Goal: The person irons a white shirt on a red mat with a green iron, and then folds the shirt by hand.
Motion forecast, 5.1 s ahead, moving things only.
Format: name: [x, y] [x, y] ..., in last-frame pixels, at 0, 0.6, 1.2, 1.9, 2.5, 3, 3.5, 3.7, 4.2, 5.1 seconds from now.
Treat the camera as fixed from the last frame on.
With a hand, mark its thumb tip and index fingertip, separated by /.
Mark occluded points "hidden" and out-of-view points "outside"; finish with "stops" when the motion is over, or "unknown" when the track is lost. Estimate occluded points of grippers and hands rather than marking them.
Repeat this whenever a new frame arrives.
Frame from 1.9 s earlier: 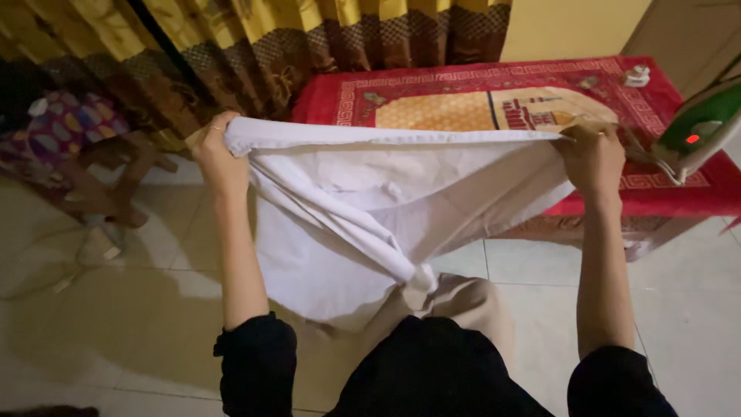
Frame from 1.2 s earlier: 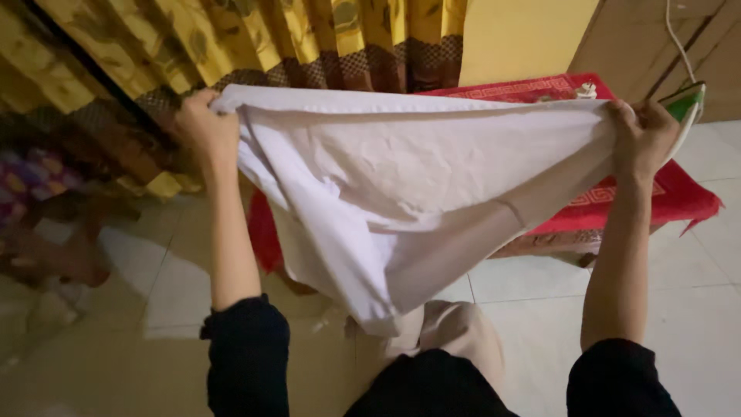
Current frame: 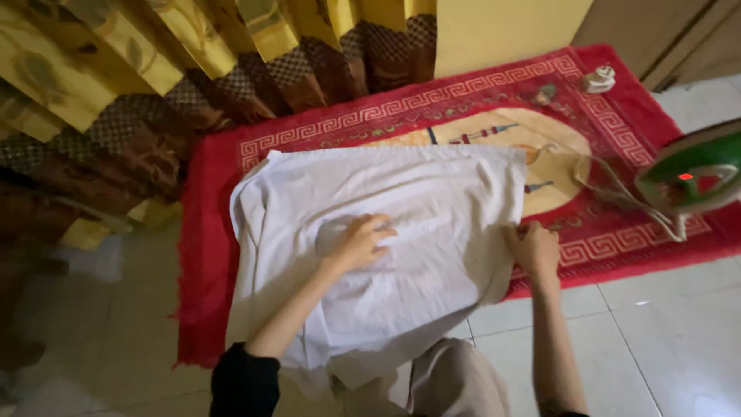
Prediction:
white shirt: [370, 249] [374, 260] [373, 258] [385, 232] [382, 247] [383, 248] [383, 252] [386, 247] [390, 242] [378, 226]
left hand: [385, 250]/[394, 233] [421, 245]/[420, 244] [448, 209]/[442, 184] [449, 152]/[449, 145] [523, 271]/[519, 252] [529, 247]/[523, 230] [500, 225]/[495, 204] [419, 213]/[400, 191] [302, 176]/[299, 164] [358, 218]/[348, 190]
right hand: [506, 228]/[524, 232] [520, 234]/[529, 238] [488, 195]/[491, 176] [524, 161]/[544, 143] [518, 224]/[531, 226] [530, 187]/[540, 190] [530, 167]/[556, 153] [450, 203]/[464, 171] [363, 197]/[369, 167] [368, 209]/[363, 175]

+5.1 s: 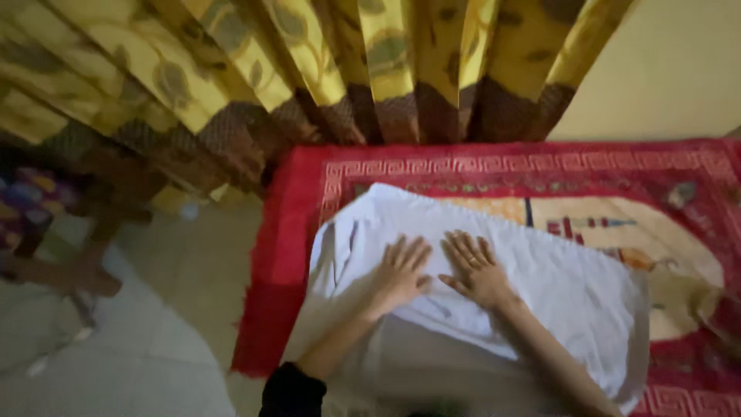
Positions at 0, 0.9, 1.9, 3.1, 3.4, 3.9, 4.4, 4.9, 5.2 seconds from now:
white shirt: [457, 313] [465, 363] [465, 346] stops
green iron: outside outside outside [624, 364] [582, 345] [547, 324] [673, 391] [576, 309] [583, 287]
left hand: [429, 281]/[426, 249] [601, 411]/[599, 372] [701, 359]/[704, 313] [477, 276]/[466, 247] [433, 271]/[422, 246] [426, 265]/[414, 237] [435, 274]/[418, 246] [475, 289]/[472, 261] [475, 272]/[463, 244]
right hand: [444, 278]/[448, 241] [618, 356]/[626, 332] [738, 350]/outside [619, 349]/[601, 323] [567, 330]/[553, 308] [537, 306]/[525, 288] [665, 376]/[653, 345] [564, 288]/[570, 279] [565, 268]/[569, 255]

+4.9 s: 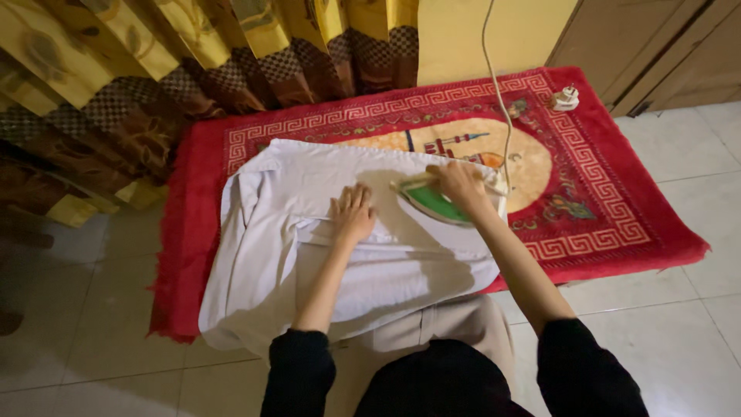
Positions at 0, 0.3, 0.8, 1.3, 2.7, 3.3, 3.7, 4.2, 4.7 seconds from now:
green iron: [443, 199] [446, 180] [504, 219] [490, 163] [437, 219] [496, 225] [444, 182] [422, 162] [465, 217]
left hand: [374, 211]/[368, 189] [371, 197]/[357, 176] [404, 190]/[386, 166] [413, 182]/[414, 162] [339, 205]/[336, 183] [344, 196]/[338, 178] [364, 190]/[352, 170] [364, 182]/[347, 161] [360, 193]/[347, 170]
right hand: [431, 184]/[435, 176] [429, 167]/[431, 157] [491, 199]/[495, 195] [475, 143]/[484, 139] [423, 210]/[426, 200] [488, 218]/[480, 199] [429, 167]/[431, 155] [403, 136]/[412, 133] [449, 205]/[454, 194]

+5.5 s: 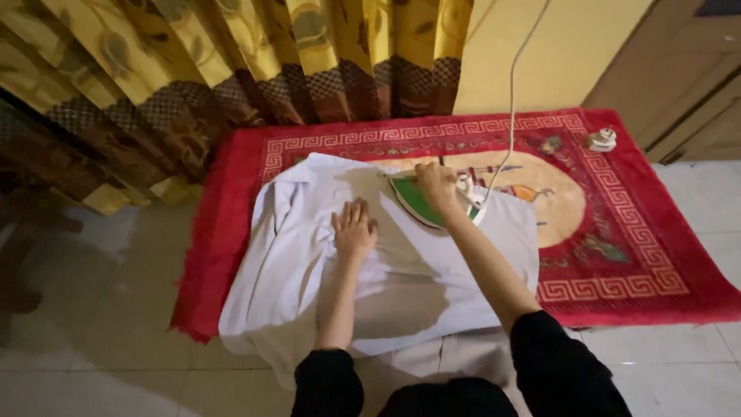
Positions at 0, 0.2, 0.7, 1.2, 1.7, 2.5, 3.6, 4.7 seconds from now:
green iron: [431, 197] [418, 188] [423, 198] [488, 223] [419, 214] [400, 214] [409, 238] [486, 255]
left hand: [373, 222]/[363, 203] [373, 222]/[363, 203] [372, 221]/[361, 201] [359, 222]/[353, 208] [345, 224]/[339, 206] [342, 226]/[339, 208] [341, 246]/[337, 243] [398, 245]/[394, 228]
right hand: [415, 184]/[422, 176] [404, 160]/[408, 161] [414, 173]/[418, 169] [472, 203]/[479, 191] [399, 201]/[406, 193] [380, 199]/[385, 192] [393, 229]/[394, 220] [469, 243]/[469, 225]

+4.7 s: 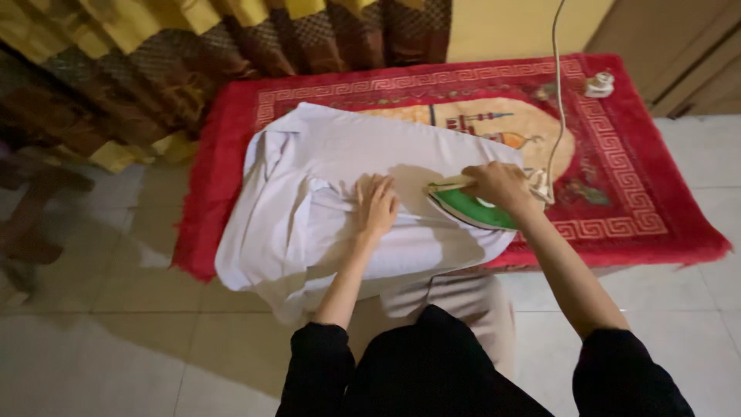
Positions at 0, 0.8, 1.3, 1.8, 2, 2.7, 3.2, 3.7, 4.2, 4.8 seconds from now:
white shirt: [361, 203] [361, 203] [361, 203] [361, 203] [361, 203] [361, 203] [377, 205] [373, 204] stops
green iron: [480, 203] [507, 188] [514, 220] [523, 168] [521, 171] [444, 190] [372, 178] [321, 162] [337, 164] [325, 140]
left hand: [395, 197]/[391, 180] [400, 201]/[379, 180] [398, 201]/[376, 183] [403, 201]/[377, 183] [402, 202]/[377, 185] [318, 176]/[299, 166] [269, 155]/[266, 161] [258, 156]/[259, 164] [263, 154]/[257, 156] [257, 141]/[266, 135]
right hand: [463, 191]/[464, 174] [492, 172]/[500, 162] [497, 208]/[502, 193] [512, 146]/[523, 145] [507, 146]/[519, 145] [426, 180]/[427, 164] [356, 170]/[360, 160] [300, 150]/[305, 142] [321, 155]/[325, 145] [308, 130]/[316, 124]

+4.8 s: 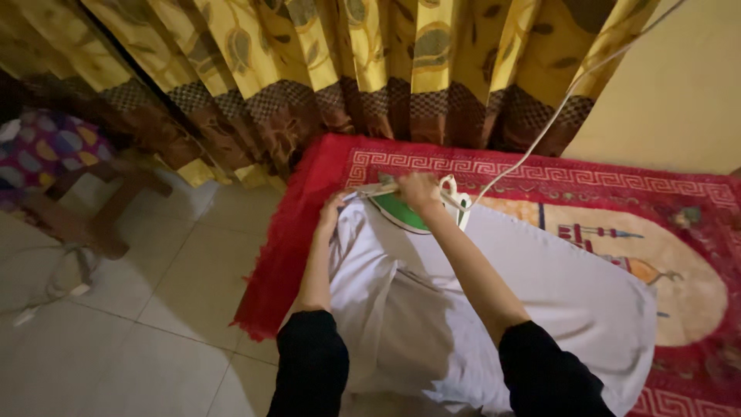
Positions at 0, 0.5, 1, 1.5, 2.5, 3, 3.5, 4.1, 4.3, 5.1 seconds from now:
white shirt: [463, 295] [456, 295] [456, 295] [456, 295] [456, 295] [456, 295] [450, 301] [448, 297] [450, 302] [457, 307]
green iron: [411, 207] [438, 239] [437, 205] [503, 234] [511, 289] [653, 344] [658, 341] [553, 297] [574, 315] [626, 319]
left hand: [342, 195]/[351, 188] [360, 205]/[359, 195] [368, 212]/[359, 201] [368, 216]/[356, 196] [395, 263]/[390, 256] [557, 392]/[556, 364] [579, 382]/[583, 372] [485, 328]/[478, 308] [478, 319]/[475, 306] [626, 406]/[627, 395]
right hand: [396, 195]/[404, 189] [422, 229]/[424, 215] [418, 194]/[426, 184] [487, 218]/[496, 210] [494, 278]/[493, 259] [635, 327]/[640, 305] [639, 320]/[642, 299] [538, 289]/[543, 274] [560, 307]/[558, 284] [612, 308]/[614, 283]

